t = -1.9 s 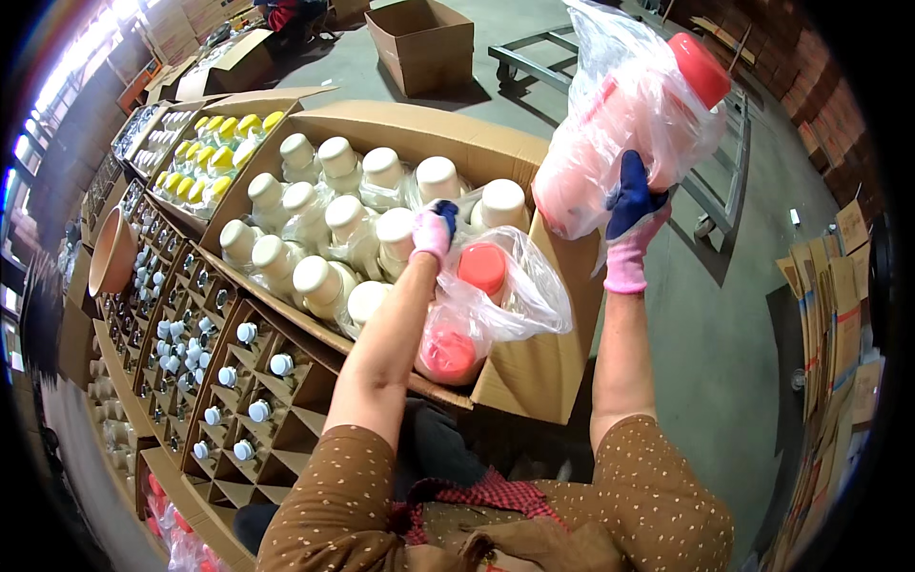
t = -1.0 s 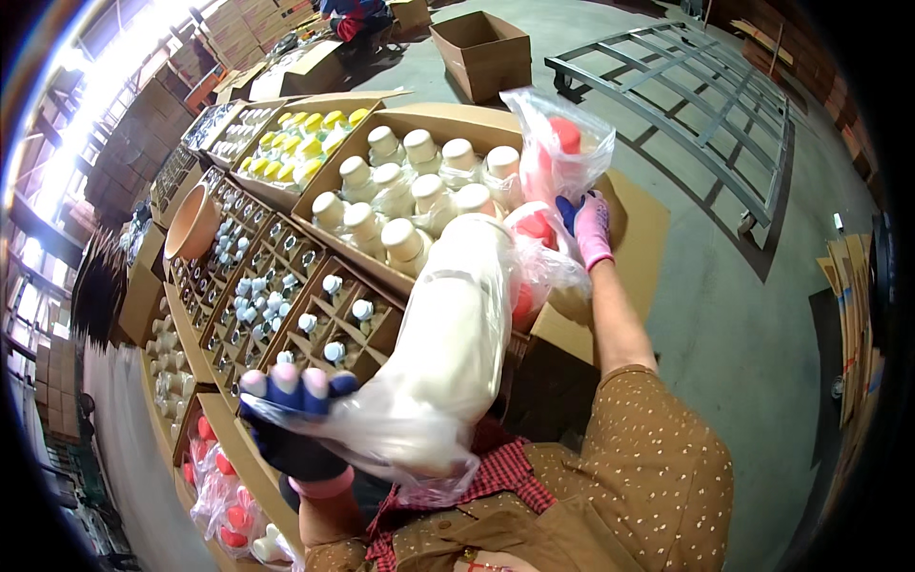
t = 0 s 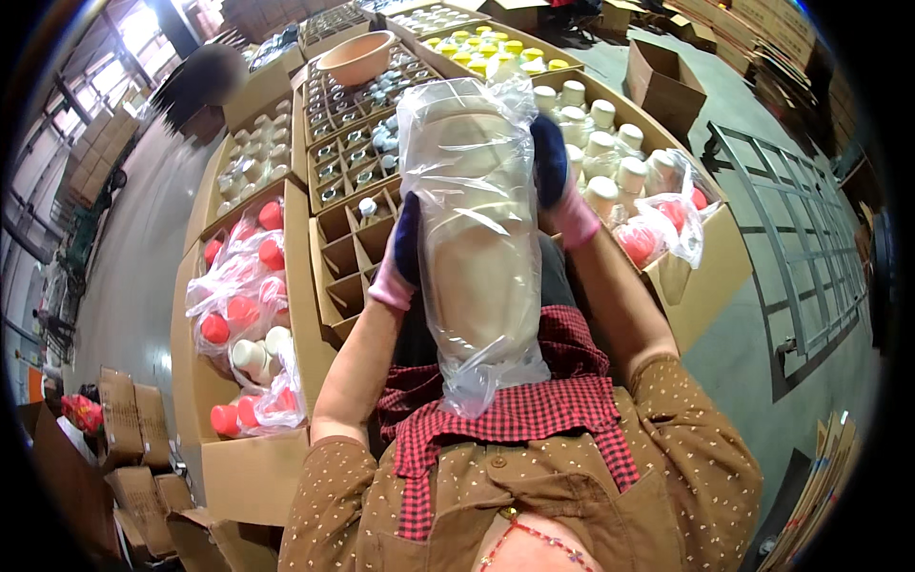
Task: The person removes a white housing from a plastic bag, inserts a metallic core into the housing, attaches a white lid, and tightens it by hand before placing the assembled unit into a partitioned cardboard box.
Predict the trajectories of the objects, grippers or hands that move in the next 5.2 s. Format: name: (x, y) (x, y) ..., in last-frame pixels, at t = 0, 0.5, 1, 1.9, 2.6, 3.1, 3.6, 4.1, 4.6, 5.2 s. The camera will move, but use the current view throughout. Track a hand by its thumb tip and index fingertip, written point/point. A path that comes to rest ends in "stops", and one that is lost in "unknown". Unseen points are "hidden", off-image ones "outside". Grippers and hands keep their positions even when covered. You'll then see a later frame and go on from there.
cream thermos housing with handle: (476, 236) (480, 199) (450, 201) (465, 194) (480, 211) (467, 191) (474, 185) stops
clear plastic bag: (473, 243) (487, 191) (435, 127) (411, 213) stops
round cream screw lid: hidden hidden (448, 149) (459, 146) (465, 142) (466, 137) (449, 152) (475, 179) (498, 150) (530, 113)
shiny silver vacuum liner: (422, 233) (422, 233) (422, 233) (422, 233) (422, 233) (422, 233) (422, 233) (406, 205) (387, 173) (466, 76)
left hand: (414, 197)/(449, 190) (449, 205)/(407, 135) (361, 118)/(367, 100) (389, 131)/(438, 110) (426, 135)/(438, 114) (433, 131)/(431, 126) (424, 240)/(430, 226) (430, 243)/(439, 228) (352, 143)/(353, 141) (442, 82)/(415, 54)
right hand: (532, 127)/(512, 112) (509, 97)/(502, 117) (466, 101)/(444, 110) (501, 111)/(457, 143) (507, 113)/(473, 131) (512, 94)/(473, 96) (461, 142)/(455, 136) (482, 175)/(485, 173) (534, 183)/(530, 179) (505, 85)/(496, 84)

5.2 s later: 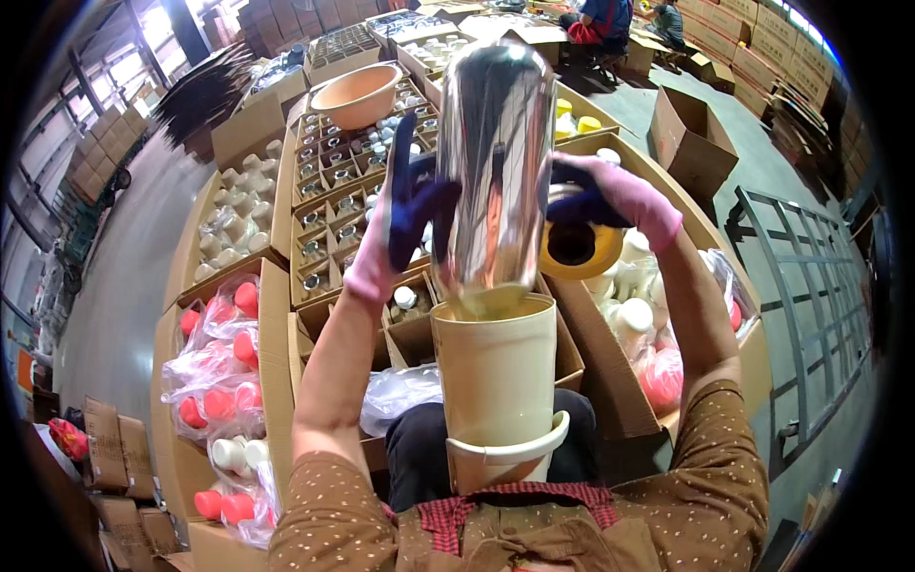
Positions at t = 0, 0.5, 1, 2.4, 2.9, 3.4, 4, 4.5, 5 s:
cream thermos housing with handle: (497, 390) (497, 390) (497, 390) (497, 390) (497, 390) (483, 385) (477, 403) (480, 415) (476, 415)
round cream screw lid: (576, 239) (563, 290) (584, 234) (403, 191) (419, 207) (476, 302) (482, 310) (496, 300) (482, 308)
shiny silver vacuum liner: (493, 179) (493, 315) (476, 317) (476, 317) (476, 317) hidden hidden hidden hidden
left hand: (457, 191)/(419, 131) (488, 315)/(509, 292) (466, 258)/(491, 246) (393, 227)/(344, 194) (402, 247)/(360, 204) (427, 287)/(463, 281) (465, 309)/(466, 293) (472, 302)/(477, 282) (439, 299)/(445, 296)
right hand: (548, 194)/(533, 182) (567, 276)/(572, 241) (638, 218)/(624, 187) (471, 246)/(472, 180) (593, 189)/(542, 181) (515, 282)/(490, 274) (554, 234)/(486, 273) (551, 236)/(501, 263) (564, 234)/(513, 280)

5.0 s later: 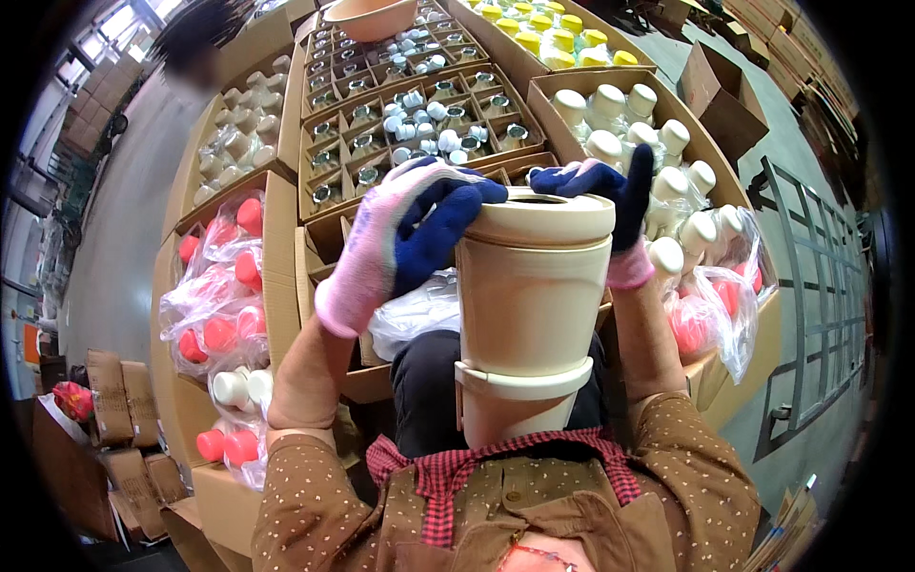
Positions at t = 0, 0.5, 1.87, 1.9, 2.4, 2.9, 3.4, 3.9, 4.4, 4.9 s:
cream thermos housing with handle: (526, 337) (529, 351) (530, 342) (527, 343) (537, 350) (532, 362) (532, 351) (518, 331) (522, 355) (531, 326)
clear plastic bag: (415, 315) (415, 315) (415, 315) (415, 315) (415, 315) (415, 315) (415, 315) (415, 315) (415, 315) (442, 301)
round cream screw lid: (539, 214) (570, 217) (549, 223) (538, 226) (569, 223) (553, 223) (537, 223) (521, 223) (550, 254) (567, 205)
left hand: (502, 194)/(504, 193) (577, 225)/(574, 201) (552, 220)/(570, 207) (530, 216)/(553, 208) (580, 224)/(591, 195) (627, 212)/(614, 189) (643, 207)/(606, 175) (482, 163)/(501, 178) (529, 208)/(537, 198) (405, 303)/(393, 297)
right hand: (623, 151)/(570, 189) (598, 164)/(542, 182) (632, 173)/(556, 190) (637, 172)/(561, 201) (618, 170)/(553, 196) (623, 155)/(555, 166) (614, 139)/(547, 138) (594, 153)/(515, 193) (610, 161)/(530, 199) (538, 214)/(532, 201)

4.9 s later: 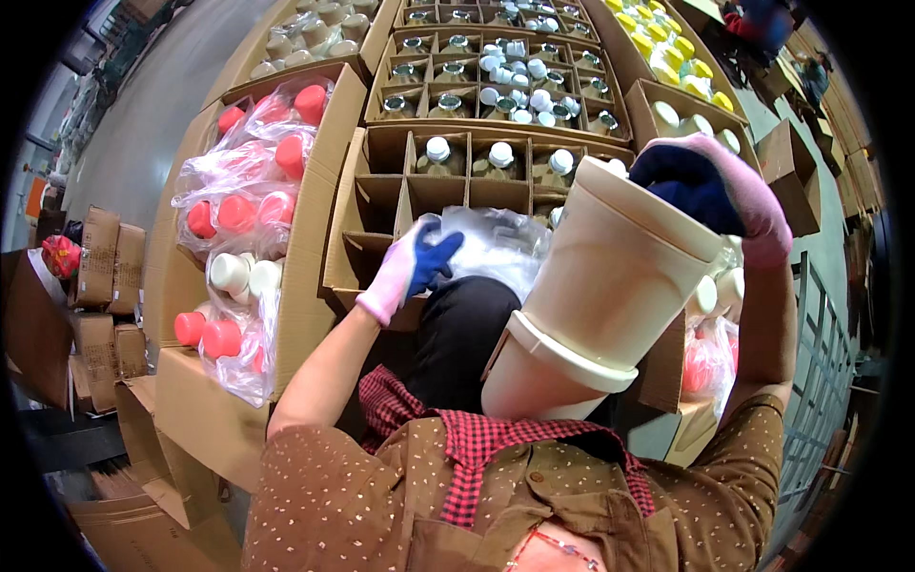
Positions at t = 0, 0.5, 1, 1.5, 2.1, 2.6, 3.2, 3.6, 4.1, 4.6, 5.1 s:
cream thermos housing with handle: (593, 307) (595, 298) (599, 305) (601, 292) (481, 304) (151, 255) (219, 259) (210, 279) (207, 274) (198, 268) (198, 268)
clear plastic bag: (489, 250) (559, 111) (624, 250) (620, 261) (337, 282) (168, 264) hidden hidden hidden hidden hidden
round cream screw lid: (650, 207) (632, 210) (627, 202) hidden hidden hidden hidden hidden hidden hidden hidden
cream thermos housing with handle: (701, 297) (701, 297) (701, 297) (701, 297) (701, 297) (701, 297) (701, 297) (701, 297) (701, 297) (701, 297) (673, 290)
clear plastic bag: hidden hidden hidden hidden hidden hidden hidden hidden (687, 301) (687, 301) (662, 292)
left hand: (454, 240)/(441, 229) (527, 75)/(526, 34) (498, 285)/(537, 266) (575, 253)/(603, 247) (373, 351)/(357, 332) (158, 284)/(153, 285) (184, 225)/(188, 222) (217, 187)/(217, 186) (209, 190)/(208, 187) (336, 190)/(344, 168) (554, 300)/(571, 283)
right hand: (648, 203)/(640, 189) (612, 105)/(606, 98) (646, 426)/(617, 408) (699, 309)/(680, 266) (482, 297)/(441, 272) (287, 270)/(267, 293) (269, 312)/(260, 321) (238, 314)/(234, 325) (226, 318)/(223, 326) (427, 186)/(406, 167) (658, 313)/(655, 317)

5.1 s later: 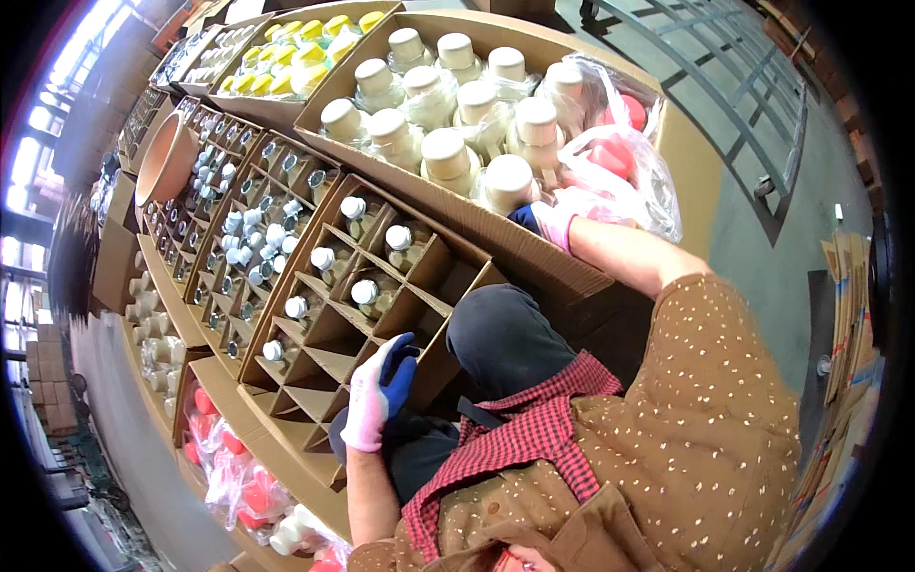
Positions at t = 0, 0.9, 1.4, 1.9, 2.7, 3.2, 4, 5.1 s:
cream thermos housing with handle: (508, 190) (450, 294) (390, 400) (370, 425) (350, 393) (364, 395) (373, 380) (373, 380)
clear plastic bag: (503, 203) (369, 283) (326, 378) (253, 356) (330, 395) stops
round cream screw lid: hidden hidden hidden (283, 383) (262, 342) (265, 345) (291, 262) (301, 214)
shiny silver vacuum liner: (276, 353) (276, 353) (276, 353) (276, 353) (276, 353) (276, 353) hidden (193, 261)
left hand: (410, 361)/(407, 335) (337, 328)/(378, 276) (239, 368)/(236, 338) (237, 351)/(213, 320) (194, 395)/(226, 310) (202, 415)/(212, 329) (296, 330)/(277, 328) (162, 282)/(142, 245)
right hand: (525, 214)/(528, 219) (528, 292)/(511, 247) (234, 314)/(246, 301) (281, 325)/(252, 317) (259, 280)/(258, 313) (270, 280)/(262, 296) (302, 237)/(291, 232) (239, 200)/(241, 205)

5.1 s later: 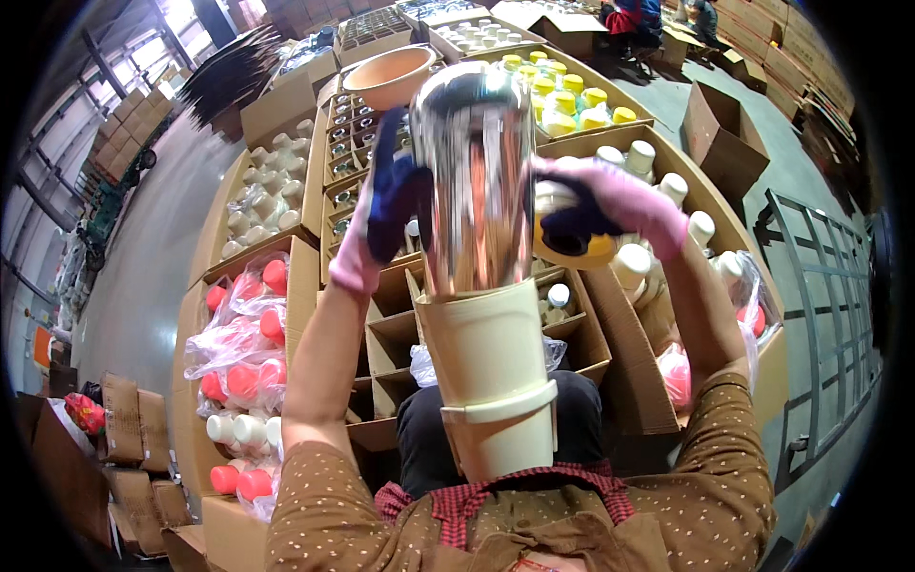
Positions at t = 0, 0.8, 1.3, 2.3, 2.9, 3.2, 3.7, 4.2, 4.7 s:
round cream screw lid: (575, 229) (563, 224) (443, 210) (409, 182) (468, 270) (469, 286) (482, 284) (509, 272) (493, 284)
shiny silver vacuum liner: (476, 179) (465, 301) (465, 299) (465, 296) hidden hidden hidden hidden hidden
left hand: (428, 163)/(416, 120) (473, 308)/(498, 281) (454, 277)/(414, 197) (390, 211)/(343, 181) (410, 279)/(453, 248) (408, 269)/(449, 268) (447, 276)/(446, 264) (475, 265)/(476, 254) (444, 268)/(453, 264)
right hand: (548, 179)/(528, 179) (611, 203)/(602, 172) (464, 262)/(472, 164) (464, 224)/(458, 175) (507, 220)/(473, 227) (504, 239)/(488, 248) (565, 190)/(508, 236) (547, 212)/(496, 243) (570, 199)/(526, 250)

